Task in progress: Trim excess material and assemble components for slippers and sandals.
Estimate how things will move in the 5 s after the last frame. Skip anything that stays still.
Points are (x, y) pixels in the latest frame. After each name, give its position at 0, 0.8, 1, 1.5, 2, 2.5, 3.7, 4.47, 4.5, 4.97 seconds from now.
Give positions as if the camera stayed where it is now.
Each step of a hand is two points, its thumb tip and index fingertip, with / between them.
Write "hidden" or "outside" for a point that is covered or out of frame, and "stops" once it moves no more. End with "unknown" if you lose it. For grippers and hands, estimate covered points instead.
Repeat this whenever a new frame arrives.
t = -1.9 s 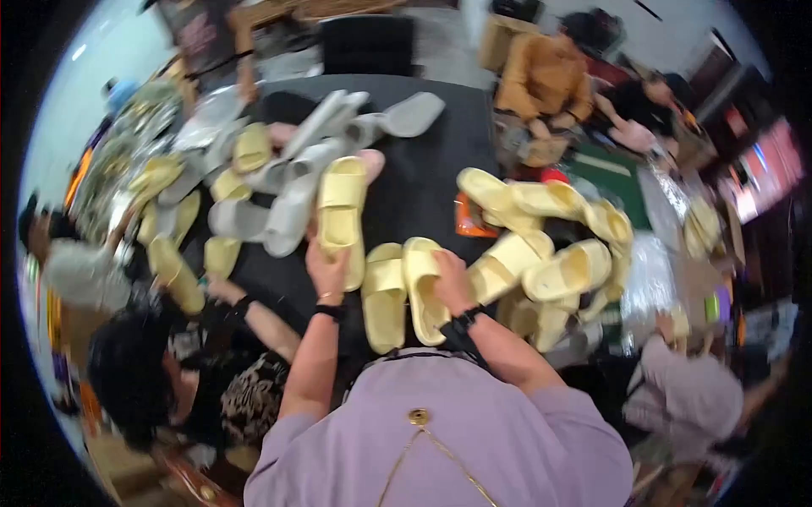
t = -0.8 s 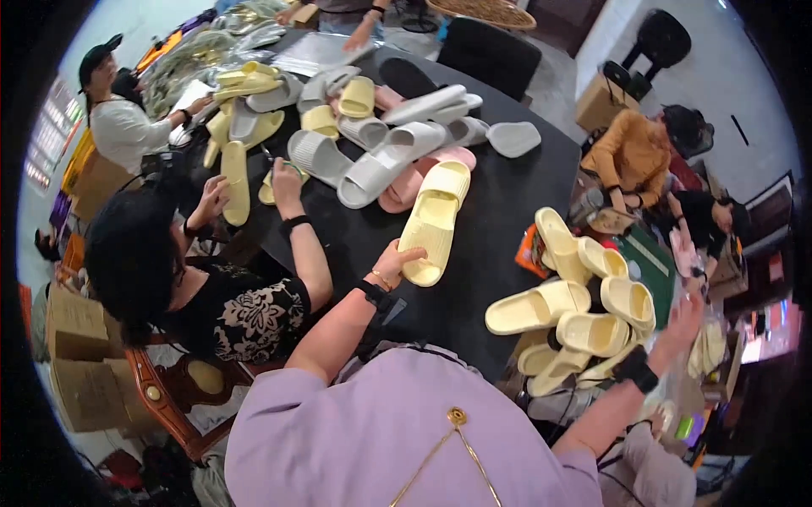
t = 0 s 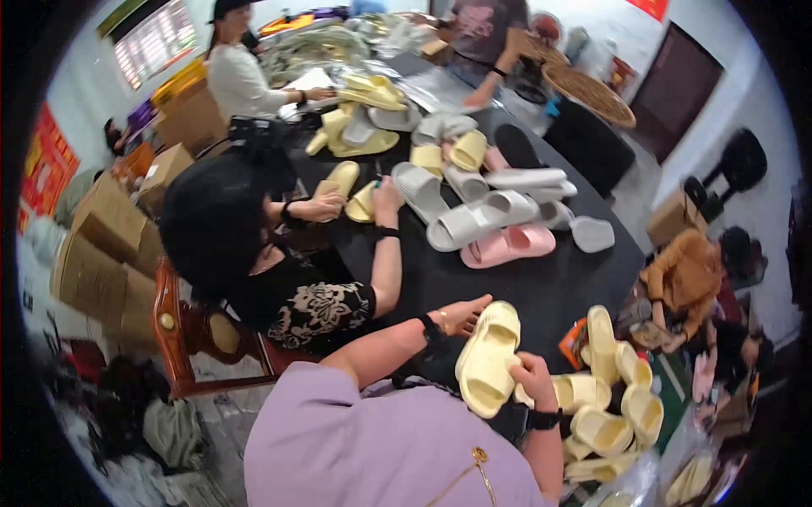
yellow slide slipper: (497, 336) (493, 320) (479, 320) (467, 331) (487, 338) stops
yellow slide slipper: (486, 368) (499, 382) (552, 358) (515, 361) (523, 361) (512, 364) (506, 364) (510, 358) stops
left hand: (488, 297)/(493, 318) (485, 289)/(480, 296) (480, 275)/(478, 281) (475, 305)/(473, 288) (486, 322)/(485, 306) (506, 361)/(526, 344) (509, 347)/(519, 339) (520, 376)/(532, 371) (522, 380)/(534, 377) (534, 408)/(543, 405)
right hand: (511, 368)/(515, 372) (528, 378)/(525, 384) (577, 352)/(569, 346) (495, 351)/(491, 349) (510, 396)/(507, 410) (533, 420)/(534, 421) (533, 420)/(534, 422) (535, 412)/(532, 415) stops

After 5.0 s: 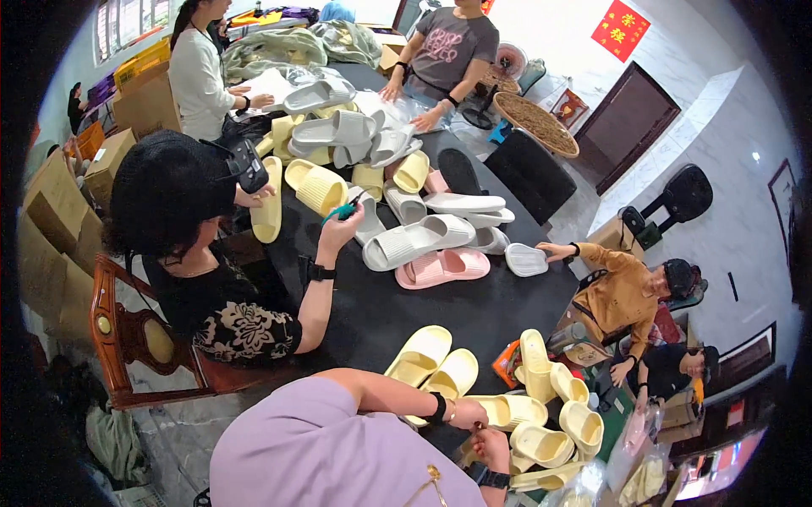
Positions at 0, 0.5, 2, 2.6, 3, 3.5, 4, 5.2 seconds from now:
thin plastic tie: (478, 427) (487, 428) (425, 323) (419, 320) (419, 317) (416, 354) hidden hidden
left hand: (472, 430)/(481, 427) (479, 426)/(477, 425) (419, 333)/(419, 335) (417, 331)/(417, 332) (419, 330)/(419, 329) (410, 352)/(408, 350) (396, 358)/(394, 357) (414, 367)/(418, 363)

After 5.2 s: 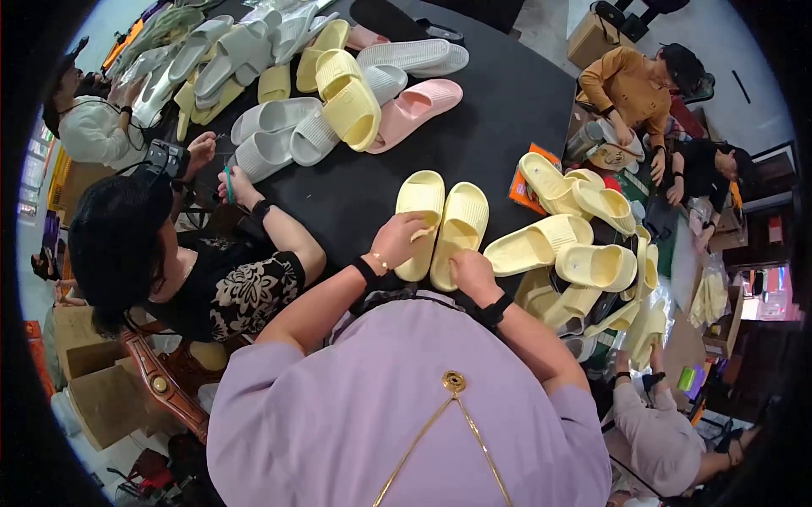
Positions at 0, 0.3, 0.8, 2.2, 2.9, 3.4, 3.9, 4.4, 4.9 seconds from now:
yellow slide slipper: (419, 218) (419, 218) (419, 218) (419, 218) (419, 218) (419, 218) (416, 242) stops
thin plastic tie: hidden hidden hidden (409, 169) (449, 176) (453, 181) (457, 186) (455, 187) (458, 194)
left hand: (423, 234)/(425, 226) (430, 251)/(439, 237) (410, 194)/(406, 184) (404, 176)/(402, 175) (439, 177)/(442, 172) (448, 186)/(447, 186) (448, 189)/(448, 188) stops
right hand: (452, 262)/(456, 265) (449, 249)/(452, 245) (452, 244)/(451, 231) (461, 243)/(460, 239) (448, 238)/(447, 230) (445, 238)/(446, 231) (472, 217)/(471, 212) (462, 196)/(461, 196) (465, 195)/(463, 195)

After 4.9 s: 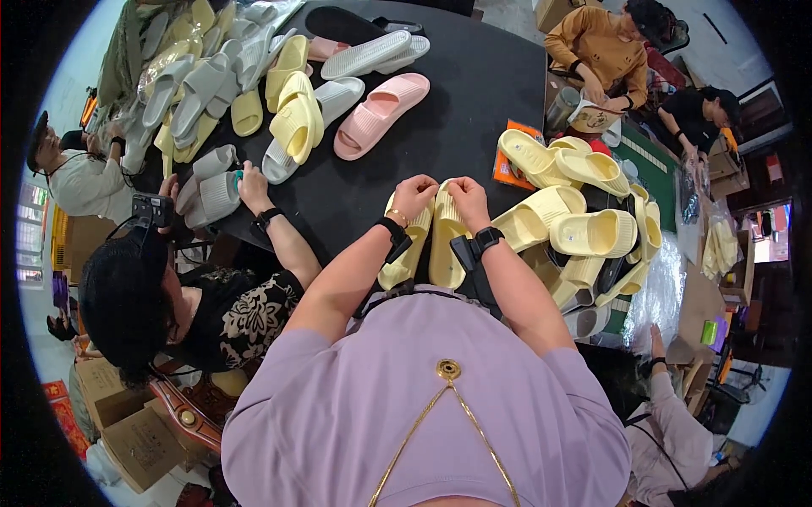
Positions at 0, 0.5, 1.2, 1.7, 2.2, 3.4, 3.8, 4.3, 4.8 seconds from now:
left hand: (435, 188)/(435, 186) (435, 188)/(435, 187) (437, 190)/(436, 188) (437, 191)/(437, 190) (444, 194)/(444, 191) (455, 196)/(449, 197) (430, 195)/(429, 197) (425, 194)/(426, 195) (441, 198)/(440, 199)
right hand: (450, 185)/(448, 185) (452, 186)/(450, 188) (453, 187)/(451, 189) (450, 190)/(449, 192) (453, 195)/(453, 197) (456, 196)/(457, 195) (438, 193)/(436, 193) (433, 190)/(432, 194) (444, 194)/(443, 198)

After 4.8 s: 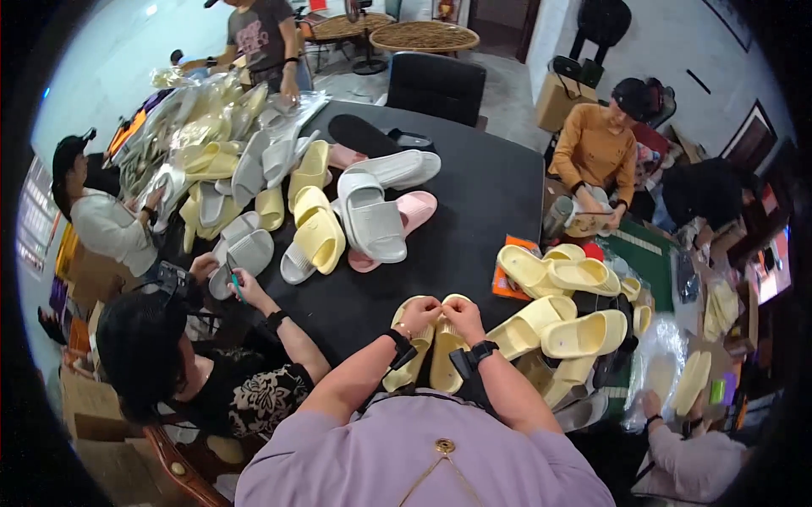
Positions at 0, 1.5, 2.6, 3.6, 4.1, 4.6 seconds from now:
yellow slide slipper: (410, 350) (407, 350) (400, 341) (563, 278) (549, 257) (549, 257)
yellow slide slipper: (449, 349) (444, 350) (449, 340) (598, 275) (577, 269) (577, 269)
gray slide slipper: (373, 222) (373, 222) (364, 226) (401, 256) (437, 325) (413, 321)
gray slide slipper: (355, 190) (355, 190) (349, 189) (423, 199) (497, 287) (476, 291)
left hand: (439, 310)/(438, 311) (441, 309)/(440, 310) (370, 248)/(361, 247) (375, 288)/(378, 274) (402, 343)/(413, 320) (383, 335)/(384, 325)
right hand: (441, 307)/(441, 310) (445, 306)/(445, 308) (422, 359)/(438, 358) (582, 287)/(578, 290) (533, 283)/(522, 292) (507, 286)/(503, 293)

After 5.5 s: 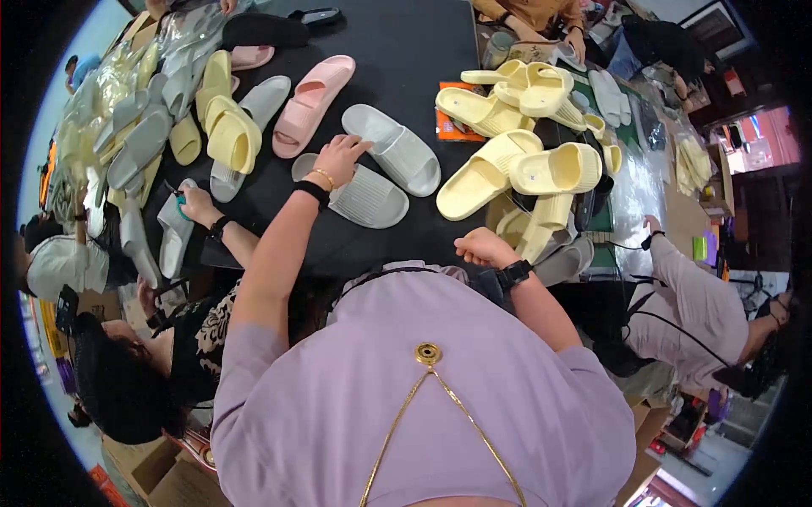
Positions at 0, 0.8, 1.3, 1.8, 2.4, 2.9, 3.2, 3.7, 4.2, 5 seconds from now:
gray slide slipper: (392, 150) (397, 198) stops
gray slide slipper: (355, 194) (351, 173) (363, 178) (351, 191) (363, 195) (360, 195) stops
thin plastic tie: hidden hidden hidden hidden hidden (440, 206) (446, 216) (400, 147) (389, 218) hidden
left hand: (351, 162)/(368, 143) (378, 187)/(366, 183) (389, 191)/(376, 188) (401, 187)/(394, 191) (393, 198)/(386, 196) (431, 212)/(436, 196) (446, 215)/(449, 214) (359, 165)/(359, 161) (374, 226)/(376, 223) (371, 237)/(366, 237)
right hand: (457, 243)/(463, 255) (491, 225)/(494, 228) (489, 209)/(486, 209) (509, 217)/(506, 209) (502, 201)/(504, 203) (443, 217)/(446, 218) (452, 211)/(457, 212) (452, 167)/(448, 156) (405, 226)/(400, 220) (403, 230)/(409, 231)

